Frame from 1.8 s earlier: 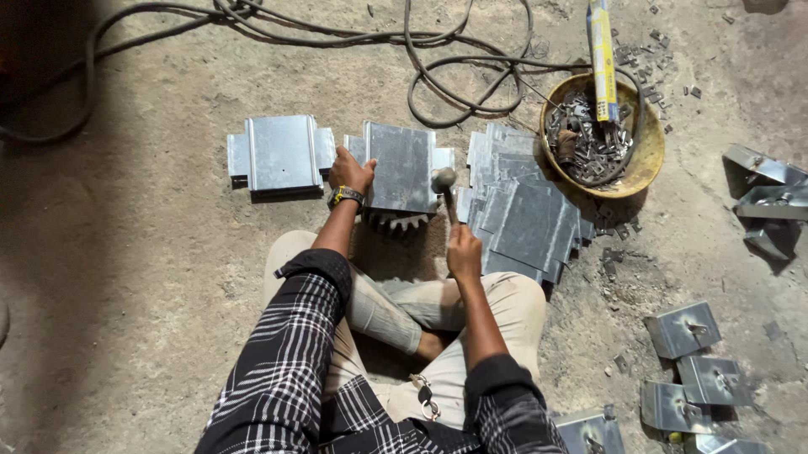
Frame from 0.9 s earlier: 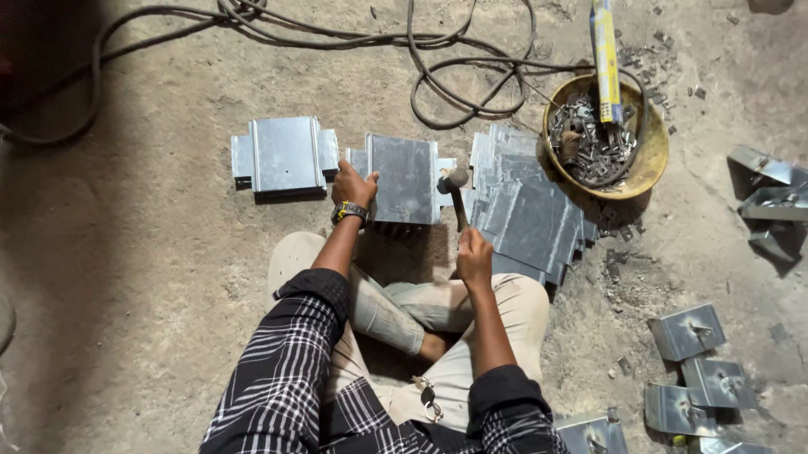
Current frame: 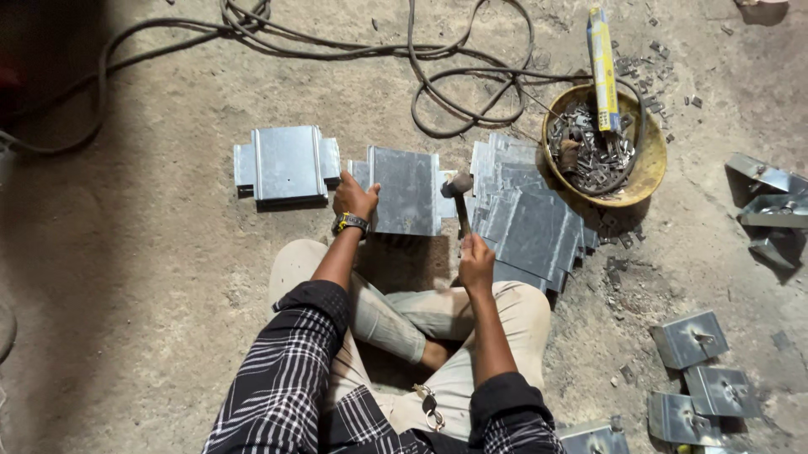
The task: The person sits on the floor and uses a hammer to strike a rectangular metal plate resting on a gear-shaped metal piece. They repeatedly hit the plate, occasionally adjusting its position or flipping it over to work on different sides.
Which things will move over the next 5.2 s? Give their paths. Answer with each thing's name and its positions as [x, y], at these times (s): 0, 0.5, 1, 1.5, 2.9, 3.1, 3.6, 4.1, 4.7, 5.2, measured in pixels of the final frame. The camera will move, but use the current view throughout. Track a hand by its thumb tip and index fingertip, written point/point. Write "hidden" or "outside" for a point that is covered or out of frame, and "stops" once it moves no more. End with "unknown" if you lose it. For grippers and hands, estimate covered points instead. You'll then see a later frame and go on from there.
hammer with wooden handle: [461, 204] [475, 188] [460, 199] [461, 192] [443, 204] [465, 187] [468, 172] [448, 194] [454, 189] [463, 181]
rectangular metal plate with side tabs: [404, 192] [401, 188] [402, 191] [403, 194] [400, 216] [396, 218] [391, 214] [384, 200] stops
left hand: [377, 183]/[345, 175] [377, 184]/[348, 179] [376, 187]/[348, 182] [376, 191]/[346, 185] [372, 213]/[343, 209] [369, 214]/[339, 207] [364, 205]/[334, 199] [359, 194]/[329, 186] stops
right hand: [465, 232]/[461, 243] [474, 228]/[469, 232] [465, 228]/[460, 237] [468, 230]/[460, 227] [453, 227]/[451, 239] [471, 221]/[464, 234] [469, 212]/[462, 216] [455, 219]/[458, 198] [460, 224]/[460, 207] [465, 220]/[465, 205]

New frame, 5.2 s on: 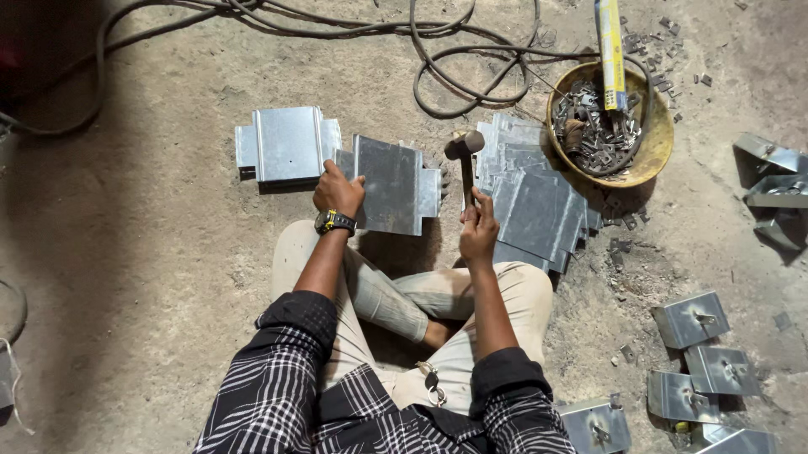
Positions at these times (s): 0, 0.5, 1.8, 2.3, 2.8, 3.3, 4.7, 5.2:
hammer with wooden handle: [467, 169] [473, 168] [461, 187] [463, 188] [460, 187] [458, 190] [465, 183] [449, 201]
rectangular metal plate with side tabs: [386, 185] [386, 182] [389, 179] [388, 176] [383, 166] [383, 163] [380, 157] [379, 157]
left hand: [361, 179]/[332, 171] [362, 174]/[332, 164] [364, 168]/[334, 160] [363, 165]/[335, 158] [358, 159]/[330, 154] [357, 155]/[329, 149] stops
right hand: [469, 208]/[469, 193] [475, 212]/[476, 202] [465, 218]/[466, 205] [467, 220]/[469, 208] [463, 221]/[465, 205] [461, 221]/[463, 206] [468, 228]/[468, 218] [461, 230]/[460, 223]

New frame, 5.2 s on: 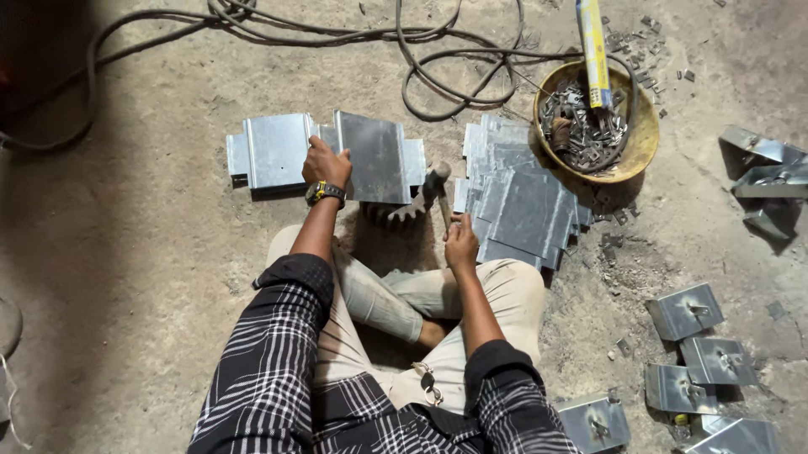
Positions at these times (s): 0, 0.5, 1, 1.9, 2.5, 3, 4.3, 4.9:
hammer with wooden handle: [442, 198] [439, 197] [454, 187] [456, 178] [455, 181] [442, 197] [442, 168] [450, 164]
rectangular metal plate with side tabs: [371, 158] [373, 162] [376, 167] [377, 163] [374, 162] [372, 161] [379, 178] [375, 174]
left hand: [347, 151]/[319, 147] [347, 157]/[319, 149] [348, 160]/[319, 152] [351, 156]/[321, 149] [349, 154]/[321, 148] [349, 156]/[320, 149] [354, 172]/[325, 164] [349, 165]/[320, 158]
right hand: [455, 226]/[454, 219] [455, 223]/[451, 211] [461, 215]/[459, 210] [461, 214]/[461, 207] [461, 220]/[462, 212] [453, 229]/[453, 223] [454, 201]/[456, 197] [458, 201]/[461, 195]

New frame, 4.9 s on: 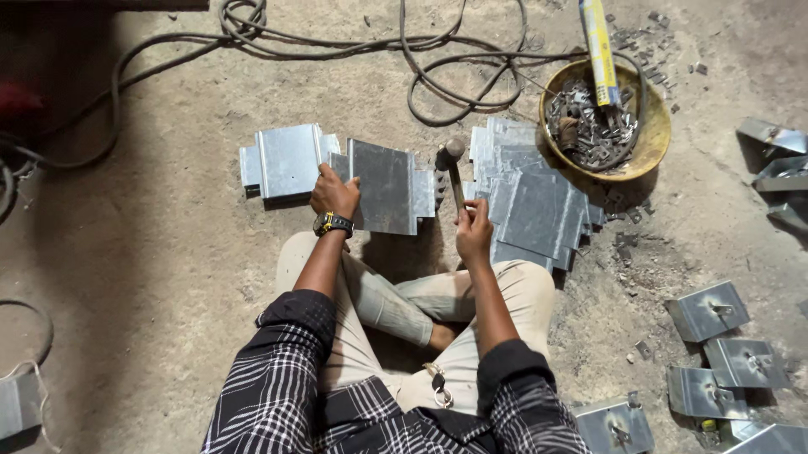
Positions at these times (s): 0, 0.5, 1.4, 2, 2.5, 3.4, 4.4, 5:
hammer with wooden handle: [454, 175] [456, 186] [452, 180] [445, 192] [452, 199] [493, 194] [450, 208] [463, 187]
rectangular metal plate with side tabs: [381, 187] [381, 179] [380, 170] [380, 168] [380, 166] [423, 211] [403, 206] [407, 221]
left hand: [356, 179]/[327, 173] [356, 173]/[329, 167] [356, 163]/[329, 156] [355, 159]/[328, 153] [356, 159]/[330, 155] [439, 248]/[433, 234] [372, 220]/[345, 213] [376, 222]/[351, 212]
right hand: [463, 211]/[467, 205] [462, 221]/[465, 218] [459, 218]/[464, 214] [457, 220]/[463, 213] [462, 230]/[460, 217] [495, 223]/[499, 213] [458, 236]/[462, 224] [468, 223]/[472, 211]

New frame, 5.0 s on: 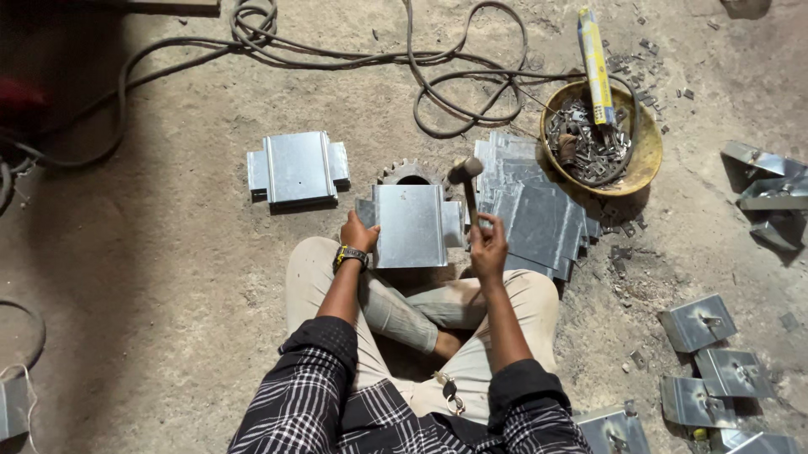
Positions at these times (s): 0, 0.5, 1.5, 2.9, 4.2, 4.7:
hammer with wooden handle: [470, 193] [694, 151] [449, 205] [522, 169] [724, 210] [574, 137]
rectangular metal plate with side tabs: [409, 226] [411, 227] [410, 224] [411, 215] [413, 207] [413, 204]
left hand: [378, 226]/[354, 215] [379, 227]/[356, 217] [377, 224]/[357, 216] [378, 217]/[358, 210] [380, 207]/[361, 202] [378, 204]/[361, 199]
right hand: [474, 228]/[478, 216] [574, 188]/[582, 163] [471, 213]/[471, 213] [496, 194]/[486, 188] [589, 192]/[575, 178] [542, 194]/[533, 195]

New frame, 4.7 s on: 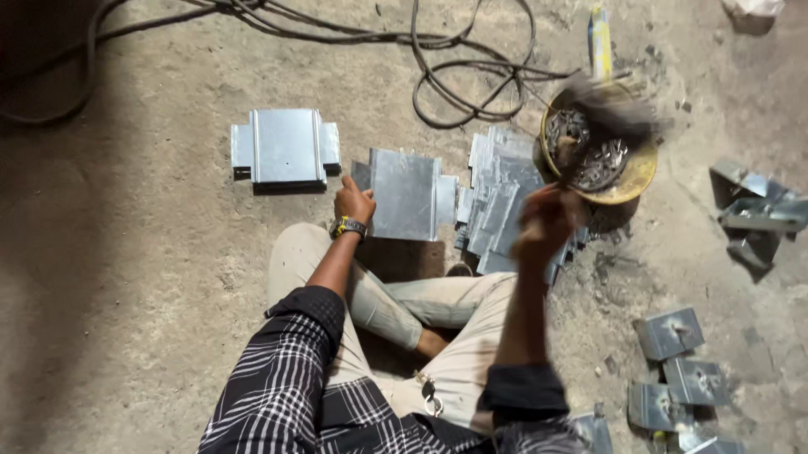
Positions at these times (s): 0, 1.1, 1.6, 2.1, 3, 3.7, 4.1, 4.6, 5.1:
hammer with wooden handle: [585, 145] [458, 198] [756, 233] [566, 149] [723, 259] [745, 258] [485, 182] [505, 192] [713, 223]
rectangular metal plate with side tabs: [404, 194] [403, 184] [402, 181] [403, 177] [401, 174] [402, 168] [400, 166] [401, 158] [402, 157]
left hand: [368, 193]/[351, 185] [368, 184]/[349, 179] [366, 178]/[348, 171] [367, 175]/[348, 169] [367, 171]/[349, 167] [367, 164]/[349, 160] [364, 160]/[347, 155] stops
right hand: [546, 200]/[536, 200] [462, 214]/[460, 214] [584, 205]/[571, 194] [534, 208]/[520, 214] [573, 232]/[560, 220] [590, 231]/[576, 221] [480, 219]/[473, 232] [488, 225]/[484, 224] [581, 227]/[562, 218]

